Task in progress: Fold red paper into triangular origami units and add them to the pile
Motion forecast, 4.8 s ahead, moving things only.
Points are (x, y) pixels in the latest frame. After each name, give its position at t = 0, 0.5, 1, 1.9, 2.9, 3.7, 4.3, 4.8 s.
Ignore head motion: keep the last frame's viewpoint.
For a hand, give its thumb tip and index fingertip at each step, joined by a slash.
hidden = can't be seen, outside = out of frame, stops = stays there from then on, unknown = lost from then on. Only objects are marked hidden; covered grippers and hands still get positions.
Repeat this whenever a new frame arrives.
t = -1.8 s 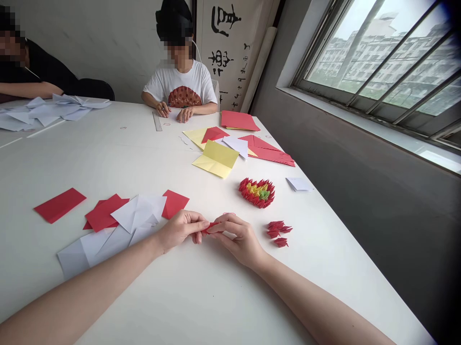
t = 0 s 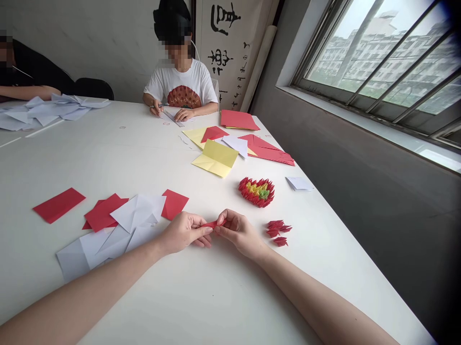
left hand: (215, 228)/(213, 236) (214, 222)/(212, 234) (212, 220)/(215, 231) (214, 224)/(212, 222) (213, 222)/(219, 227) (216, 225)/(217, 235) (210, 221)/(210, 232) (209, 225)/(209, 236)
right hand: (215, 226)/(221, 227) (216, 223)/(220, 222) (216, 219)/(215, 229) (216, 221)/(212, 230) (218, 219)/(217, 224) (217, 220)/(215, 228) (224, 213)/(219, 222) (216, 235)/(208, 233)

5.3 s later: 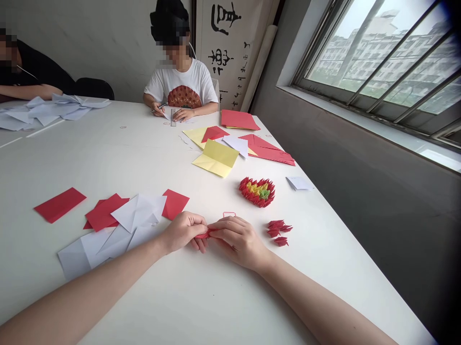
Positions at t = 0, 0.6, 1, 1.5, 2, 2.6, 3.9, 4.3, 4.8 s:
small folded red paper unit: (205, 235) (209, 236) (210, 231) (214, 226) (208, 229) (209, 235) (208, 227) (211, 228) (208, 234)
left hand: (209, 228)/(208, 239) (213, 229)/(212, 241) (217, 233)/(216, 240) (212, 227)/(222, 225) (213, 218)/(213, 232) (213, 230)/(210, 239) (214, 225)/(213, 232) (212, 224)/(216, 233) (214, 236)/(216, 242)
right hand: (216, 238)/(209, 236) (217, 237)/(212, 237) (217, 228)/(216, 228) (221, 224)/(218, 227) (218, 232)/(210, 231) (215, 237)/(210, 237) (216, 225)/(213, 228) (215, 227)/(213, 230) (216, 232)/(218, 239)

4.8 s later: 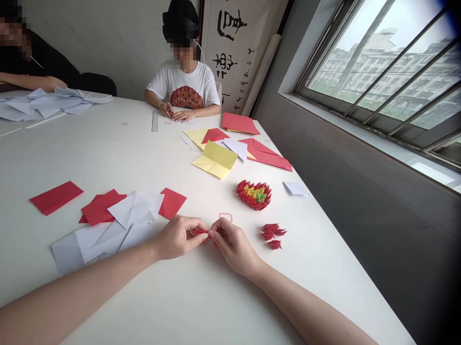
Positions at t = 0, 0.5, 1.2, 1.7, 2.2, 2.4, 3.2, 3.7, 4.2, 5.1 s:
small folded red paper unit: (203, 233) (213, 227) (210, 243) (212, 238) (212, 229) (212, 228) (214, 233) (212, 226) (212, 219) (212, 220)
left hand: (209, 235)/(211, 242) (210, 224)/(210, 237) (216, 250)/(211, 261) (217, 241)/(213, 254) (214, 232)/(213, 244) (214, 232)/(214, 244) (212, 241)/(212, 253) (211, 232)/(214, 243) (210, 222)/(220, 231) (212, 223)/(225, 223)
right hand: (211, 231)/(213, 238) (210, 230)/(210, 239) (207, 243)/(214, 255) (216, 221)/(222, 249) (218, 218)/(216, 236) (217, 220)/(215, 236) (211, 230)/(216, 238) (214, 223)/(206, 232) (212, 222)/(205, 217) (215, 220)/(207, 217)

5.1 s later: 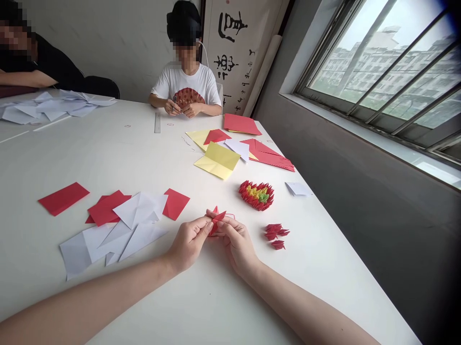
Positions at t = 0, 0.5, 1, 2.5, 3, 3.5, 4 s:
left hand: (216, 223)/(228, 223) (214, 223)/(219, 235) (215, 225)/(223, 231) (216, 226)/(224, 234) (217, 230)/(226, 228) (223, 234)/(223, 242) (220, 238)/(227, 248)
right hand: (219, 221)/(211, 217) (216, 225)/(210, 219) (220, 230)/(206, 220) (228, 233)/(212, 229) (226, 218)/(226, 216) (215, 223)/(219, 231) (218, 227)/(222, 237)

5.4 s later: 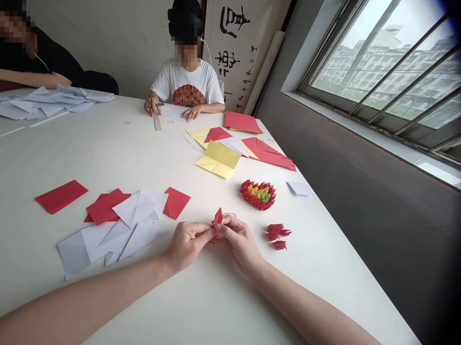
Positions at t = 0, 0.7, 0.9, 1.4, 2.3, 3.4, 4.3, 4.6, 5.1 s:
small folded red paper unit: (218, 220) (217, 225) (215, 230) (214, 235) (217, 235) (217, 228) (213, 226) (214, 230) (216, 236)
left hand: (218, 228)/(227, 236) (215, 224)/(219, 241) (214, 223)/(222, 237) (213, 225)/(222, 241) (219, 226)/(216, 245) (216, 225)/(219, 232) (217, 229)/(215, 232) (214, 224)/(214, 232) (215, 235)/(219, 240)
right hand: (216, 224)/(217, 230) (220, 222)/(215, 223) (221, 226)/(213, 222) (229, 234)/(213, 227) (221, 222)/(225, 240) (221, 231)/(224, 233) (222, 225)/(223, 226) (218, 229)/(221, 229) (220, 236)/(223, 235)

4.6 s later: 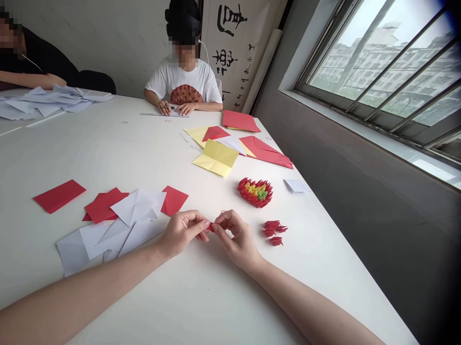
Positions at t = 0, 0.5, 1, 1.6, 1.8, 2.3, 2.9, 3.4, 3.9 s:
left hand: (210, 221)/(210, 229) (212, 232)/(215, 237) (211, 225)/(214, 231) (211, 227)/(208, 239) (211, 225)/(206, 236) (214, 231)/(211, 237) (213, 230)/(212, 234) stops
right hand: (215, 226)/(218, 226) (216, 232)/(220, 231) (219, 229)/(220, 231) (215, 237)/(214, 236) (217, 238)/(212, 236) (221, 234)/(214, 232) (221, 234)/(211, 227) (217, 233)/(211, 229) (212, 237)/(213, 239)

